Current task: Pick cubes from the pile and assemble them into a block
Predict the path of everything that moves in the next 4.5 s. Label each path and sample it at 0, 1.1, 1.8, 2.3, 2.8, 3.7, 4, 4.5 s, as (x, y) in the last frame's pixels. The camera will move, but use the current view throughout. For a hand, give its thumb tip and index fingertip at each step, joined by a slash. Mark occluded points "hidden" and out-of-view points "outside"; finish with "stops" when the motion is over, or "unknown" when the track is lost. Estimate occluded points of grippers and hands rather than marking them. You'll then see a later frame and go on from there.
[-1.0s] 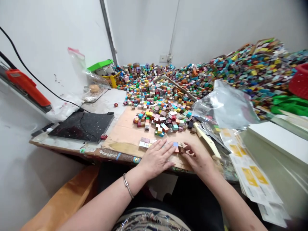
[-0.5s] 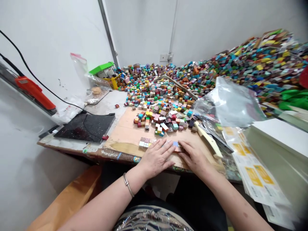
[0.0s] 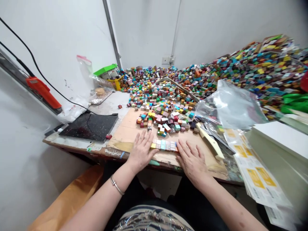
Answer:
pair of maroon cubes: hidden hidden hidden (142, 125) (143, 125) (154, 123) (186, 142) (187, 146)
left hand: (156, 153)/(155, 134) (141, 145)/(141, 133) (142, 146)/(140, 134) (141, 146)/(141, 135) (141, 145)/(141, 136) (139, 146)/(142, 139) (143, 147)/(145, 135) (172, 159)/(178, 145)
right hand: (180, 154)/(177, 143) (166, 154)/(167, 142) (152, 152)/(153, 141) (146, 148)/(146, 139) (145, 128)/(145, 122) (154, 126)/(156, 126) (186, 141)/(185, 133) (190, 144)/(187, 143)

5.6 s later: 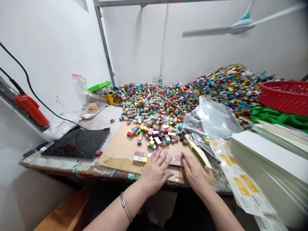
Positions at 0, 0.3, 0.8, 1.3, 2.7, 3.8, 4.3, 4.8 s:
pair of maroon cubes: (182, 160) (183, 162) (178, 160) hidden (177, 159) hidden (174, 160) (174, 160)
strip of yellow, white and brown cubes: hidden hidden hidden hidden hidden (138, 126) (142, 119) (144, 149)
left hand: (169, 175)/(172, 156) (141, 158)/(138, 143) (134, 150)/(134, 149) (155, 145)/(153, 151) (134, 162)/(137, 152) (134, 162)/(134, 153) (134, 162)/(134, 153) (134, 163)/(132, 149)
right hand: (183, 160)/(180, 153) (186, 159)/(183, 153) (186, 156)/(181, 153) (166, 146)/(161, 148) (178, 171)/(181, 158) (137, 127)/(141, 125) (142, 121)/(144, 119) (146, 150)/(147, 148)

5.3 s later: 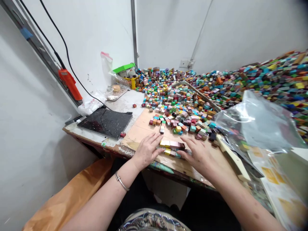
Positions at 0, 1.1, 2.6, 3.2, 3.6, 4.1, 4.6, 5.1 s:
strip of orange, blue and pink cubes: hidden hidden (177, 156) (170, 153) (165, 148) stops
dark red cube: (123, 134) (123, 134) (123, 134) (123, 134) (123, 134) (120, 131) (136, 134) (168, 154)
left hand: (162, 151)/(164, 136) (158, 141)/(159, 131) (175, 172)/(172, 155) (161, 160)/(165, 150) (156, 152)/(160, 145) (124, 138)/(127, 130) (136, 140)/(137, 133) (161, 160)/(166, 149)
right hand: (179, 150)/(179, 137) (183, 143)/(184, 137) (172, 160)/(177, 152) (175, 157)/(172, 148) (173, 152)/(170, 149) (170, 159)/(172, 149) (168, 161)/(167, 157) (170, 165)/(169, 154)

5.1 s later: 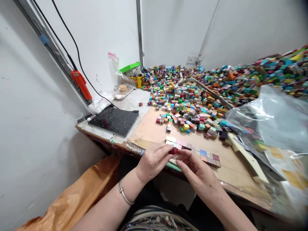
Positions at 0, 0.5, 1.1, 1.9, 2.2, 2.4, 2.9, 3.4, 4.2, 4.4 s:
dark red cube: (174, 151) (134, 129) (135, 127) (135, 125) stops
light blue and salmon cubes: hidden hidden (195, 122) (186, 149) (187, 148) (189, 148) (189, 148) (189, 148) hidden hidden
left hand: (168, 157)/(173, 146) (137, 131)/(136, 129) (150, 131)/(149, 122) (179, 154)/(186, 140) (179, 152)/(186, 141) (187, 158)/(190, 136) (191, 160)/(191, 140) (191, 160)/(190, 141) (191, 160)/(189, 142) (192, 160)/(187, 144)
right hand: (177, 162)/(176, 152) (197, 139)/(195, 137) (194, 124)/(193, 124) (189, 151)/(187, 151) (192, 151)/(191, 146) (205, 133)/(207, 126) (196, 123)/(200, 119) (181, 111)/(188, 108) (178, 111)/(185, 104) (158, 121)/(162, 117)

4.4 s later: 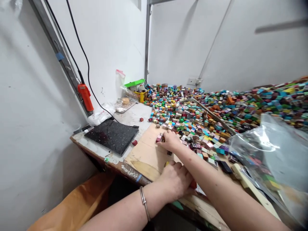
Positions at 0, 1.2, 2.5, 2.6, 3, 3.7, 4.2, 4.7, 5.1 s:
pink and maroon cubes: (159, 139) (155, 141) (203, 185) (204, 186) (213, 191) stops
black patterned cube: hidden hidden hidden hidden hidden (227, 174) (222, 187) stops
gray and brown cubes: hidden hidden hidden hidden hidden (214, 168) (214, 168) (213, 169) (222, 169)
left hand: (197, 197)/(190, 174) (201, 191)/(203, 168) (197, 194)/(203, 174) (197, 194)/(204, 175) (195, 193)/(204, 177) (207, 202)/(212, 176) (204, 196)/(211, 178) (204, 196)/(213, 182) (203, 196)/(212, 181)
right hand: (159, 141)/(164, 137) (157, 145)/(156, 140) (206, 193)/(204, 175) (206, 193)/(205, 175) (221, 177)/(216, 166) (225, 178)/(223, 166) (222, 187)/(215, 181) (214, 168)/(218, 170) (218, 167)/(218, 166)

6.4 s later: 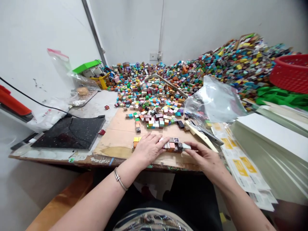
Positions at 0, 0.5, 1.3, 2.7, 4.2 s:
gray and brown cubes: (184, 146) (181, 146) (180, 147) (180, 147) (174, 147)
left hand: (164, 152)/(170, 138) (164, 152)/(169, 138) (172, 152)/(177, 139) (138, 147)/(135, 134) (127, 141)/(128, 133)
right hand: (187, 149)/(184, 142) (184, 150)/(183, 142) (187, 144)/(180, 138) (175, 152)/(187, 142) (148, 130)/(150, 117)

